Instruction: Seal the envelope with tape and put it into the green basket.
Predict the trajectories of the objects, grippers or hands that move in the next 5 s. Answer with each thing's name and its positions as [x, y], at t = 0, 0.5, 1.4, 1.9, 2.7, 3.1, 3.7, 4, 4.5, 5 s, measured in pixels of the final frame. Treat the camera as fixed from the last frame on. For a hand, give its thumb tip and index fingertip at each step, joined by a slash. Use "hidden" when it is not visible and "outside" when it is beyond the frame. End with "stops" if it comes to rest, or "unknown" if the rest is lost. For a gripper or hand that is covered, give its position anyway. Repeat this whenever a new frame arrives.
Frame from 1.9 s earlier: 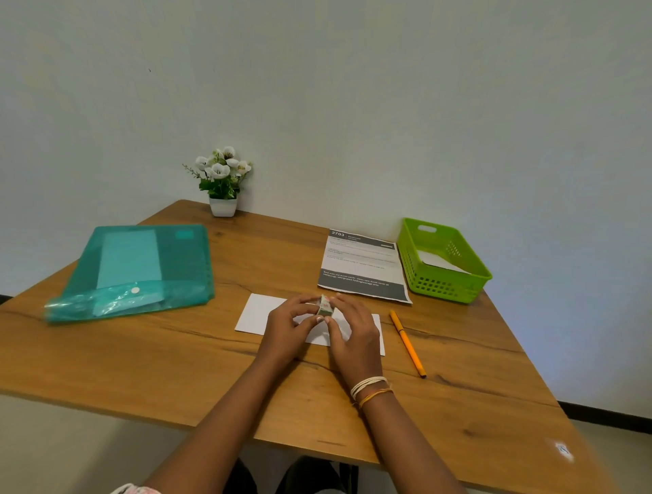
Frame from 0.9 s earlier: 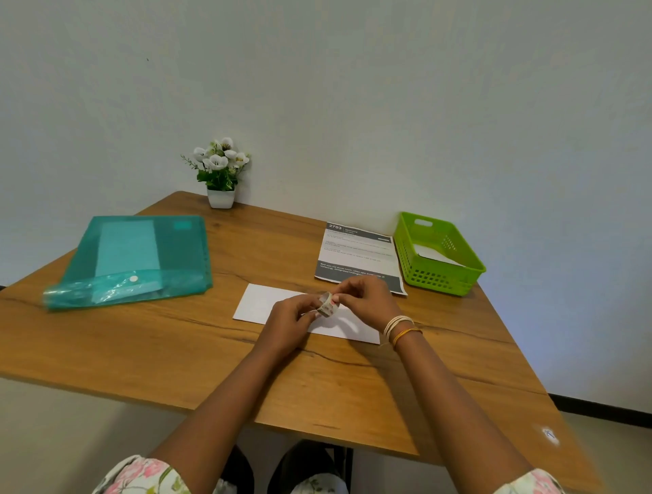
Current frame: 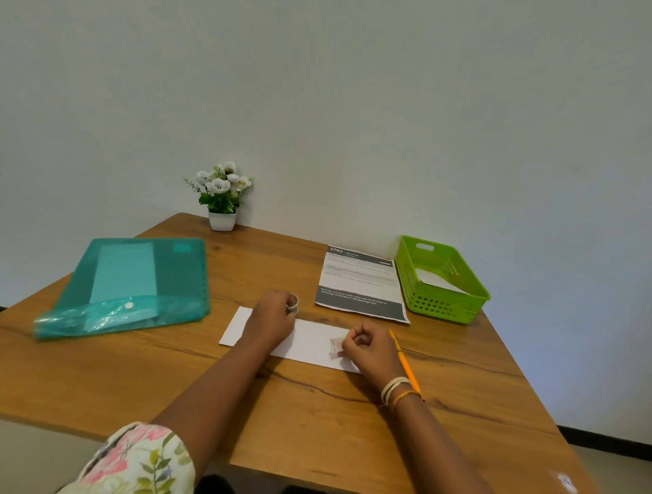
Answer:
white envelope: [300, 340] [295, 339] [292, 358] stops
piece of patterned tape: [337, 347] [343, 341] [356, 335] [356, 338] stops
left hand: [292, 309]/[294, 301] [325, 324]/[329, 316] [338, 344]/[335, 328] [334, 348]/[350, 326] [333, 345]/[350, 328] [335, 346]/[351, 330] [335, 347]/[356, 329] [335, 346]/[353, 329] [334, 347]/[349, 331] [335, 346]/[353, 334]
right hand: [347, 341]/[347, 344] [352, 338]/[349, 329] [362, 339]/[360, 345] [362, 336]/[355, 342] [357, 345]/[356, 352] [359, 338]/[358, 347] [355, 331]/[358, 339] [361, 335]/[362, 341] [360, 352]/[358, 342] [360, 350]/[360, 340]

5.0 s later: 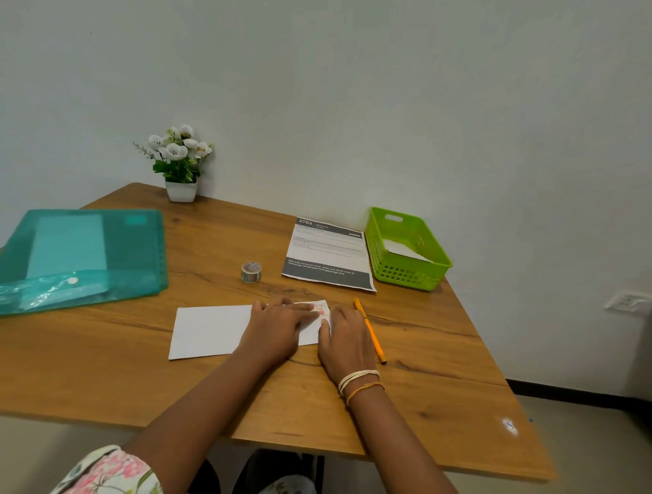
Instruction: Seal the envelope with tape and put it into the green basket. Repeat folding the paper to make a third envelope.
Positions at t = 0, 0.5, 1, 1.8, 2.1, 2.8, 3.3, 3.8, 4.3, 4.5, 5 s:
white envelope: [251, 329] [249, 330] [247, 332] [267, 370] [284, 338] [347, 269] [399, 228] [405, 239] [406, 247] stops
piece of patterned tape: [321, 310] [317, 311] [318, 310] [302, 306] [271, 269] [339, 217] [388, 193] hidden hidden hidden hidden
left hand: [301, 316]/[320, 304] [302, 316]/[318, 306] [312, 326]/[292, 293] [294, 335]/[263, 311] [287, 299]/[263, 290] [336, 299]/[324, 305] [393, 260]/[390, 257] [394, 251]/[384, 239] [372, 248]/[376, 244] [346, 258]/[354, 254] [256, 275]/[246, 249]
right hand: [326, 318]/[327, 309] [319, 321]/[321, 300] [324, 325]/[324, 327] [318, 322]/[317, 306] [305, 314]/[324, 298] [364, 276]/[356, 271] [410, 247]/[410, 247] [418, 251]/[422, 247] [428, 253]/[430, 253] [399, 251]/[395, 241] [300, 282]/[307, 266]

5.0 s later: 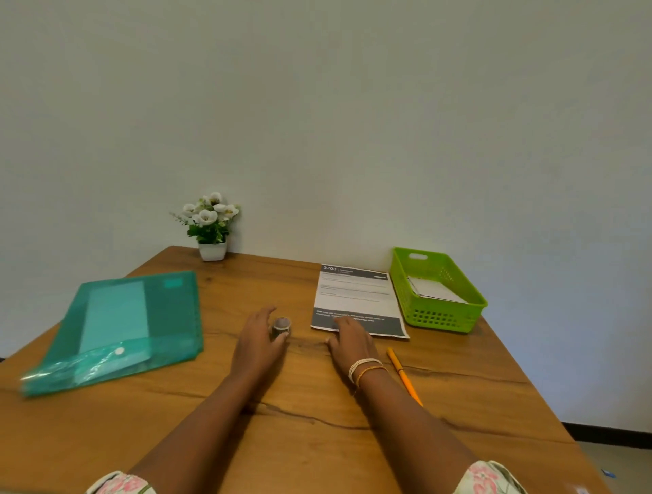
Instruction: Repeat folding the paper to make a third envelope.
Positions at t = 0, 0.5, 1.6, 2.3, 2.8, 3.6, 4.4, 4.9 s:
small roll of patterned tape: [281, 327] [277, 311] [275, 303] stops
printed paper sheet: [358, 300] [348, 302] [279, 371] [286, 376] [308, 379] [310, 378] [314, 376] [300, 372]
left hand: [285, 331]/[274, 305] [283, 313]/[273, 300] [194, 309]/[229, 328] [222, 351]/[222, 334] [259, 375]/[268, 363] [239, 366]/[245, 368] [305, 384]/[303, 362] [269, 354]/[278, 372]
right hand: [329, 334]/[335, 316] [328, 330]/[327, 328] [368, 386]/[361, 383] [277, 401]/[281, 373] [305, 372]/[300, 363] [292, 393]/[293, 375] [326, 369]/[332, 357] [320, 374]/[317, 373]

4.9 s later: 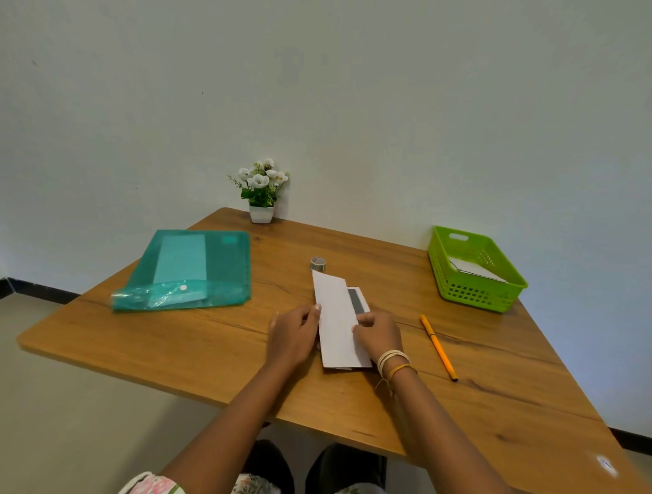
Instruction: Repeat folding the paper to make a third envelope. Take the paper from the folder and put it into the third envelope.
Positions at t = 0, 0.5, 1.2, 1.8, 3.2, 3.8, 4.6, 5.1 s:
printed paper sheet: [341, 322] [339, 318] [341, 326] [339, 326] [365, 311] stops
white envelope with yellow flap strip: [180, 267] [180, 267] [180, 267] [180, 267] [180, 267] [180, 267] [184, 272] [185, 281]
teal plastic folder: [191, 269] [191, 269] [191, 269] [191, 269] [221, 272] [222, 279] stops
left hand: [316, 303]/[321, 320] [332, 319]/[324, 305] [332, 328]/[331, 304] [310, 325]/[306, 299] [192, 302]/[203, 287] [195, 318]/[193, 291] [183, 301]/[187, 295] [185, 303]/[189, 294]
right hand: [358, 328]/[354, 327] [341, 328]/[334, 319] [342, 327]/[343, 306] [367, 338]/[373, 309] [225, 303]/[227, 284] [234, 338]/[230, 330] [219, 311]/[226, 310] [216, 319]/[228, 307]

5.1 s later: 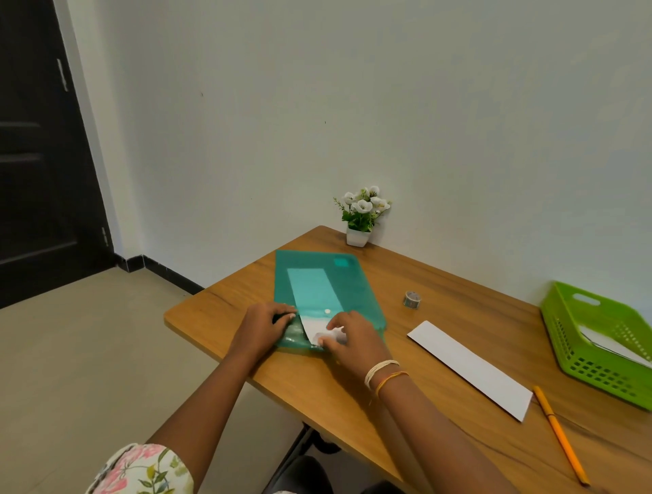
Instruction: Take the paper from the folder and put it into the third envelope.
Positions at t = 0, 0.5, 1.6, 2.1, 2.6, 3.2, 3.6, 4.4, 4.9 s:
printed paper sheet: [471, 368] [471, 368] [471, 368] [471, 368] [471, 368] [468, 371] [472, 387] [477, 418] [471, 421]
white envelope with yellow flap strip: [316, 303] [319, 304] [382, 282] [387, 314] [399, 322] [405, 325] [404, 324] [397, 318] [402, 320]
teal plastic folder: [327, 297] [328, 298] [322, 289] [313, 286] stops
left hand: [291, 314]/[294, 306] [292, 315]/[295, 307] [294, 315]/[286, 284] [312, 312]/[312, 295] [391, 348]/[397, 340] [405, 362]/[399, 341] [409, 361]/[405, 351] [401, 349]/[404, 345] [408, 345]/[407, 342]
right hand: [318, 338]/[328, 327] [309, 340]/[337, 326] [406, 277]/[403, 273] [378, 352]/[385, 345] [419, 378]/[401, 368] [449, 365]/[478, 367] [456, 371]/[489, 376] [455, 396]/[465, 391] [449, 395]/[464, 388]

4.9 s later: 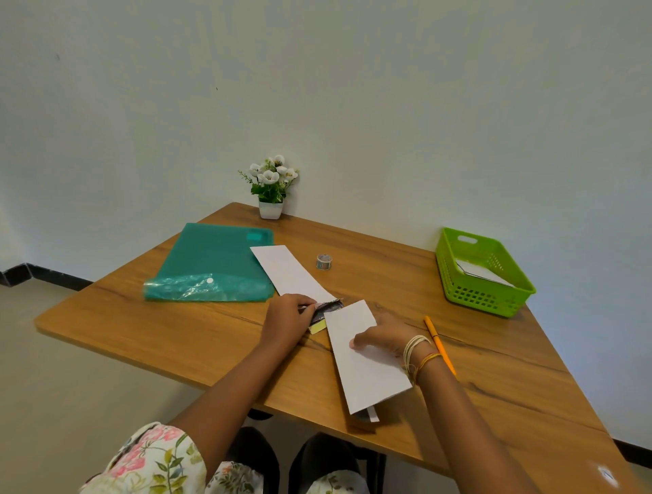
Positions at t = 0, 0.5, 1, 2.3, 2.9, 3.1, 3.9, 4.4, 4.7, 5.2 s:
printed paper sheet: [366, 355] [349, 351] [351, 349] [335, 325] [322, 315] hidden hidden hidden hidden hidden
white envelope with yellow flap strip: [290, 278] [294, 278] [289, 278] [294, 280] [299, 284] [301, 285] [308, 290] [308, 291] [309, 292] [297, 264]
left hand: [314, 303]/[314, 301] [315, 302]/[313, 300] [316, 303]/[315, 301] [314, 303]/[314, 301] [317, 305]/[317, 302] [319, 308]/[320, 307] [327, 316]/[326, 318] [330, 332]/[330, 318] [330, 334]/[328, 317] [280, 294]/[287, 277]
right hand: [349, 339]/[362, 330] [333, 338]/[341, 336] [332, 335]/[338, 334] [341, 337]/[347, 334] [320, 316]/[338, 306] [321, 317]/[336, 304] [340, 325]/[337, 320] [339, 326]/[337, 321] [333, 327]/[342, 323] [315, 284]/[312, 294]

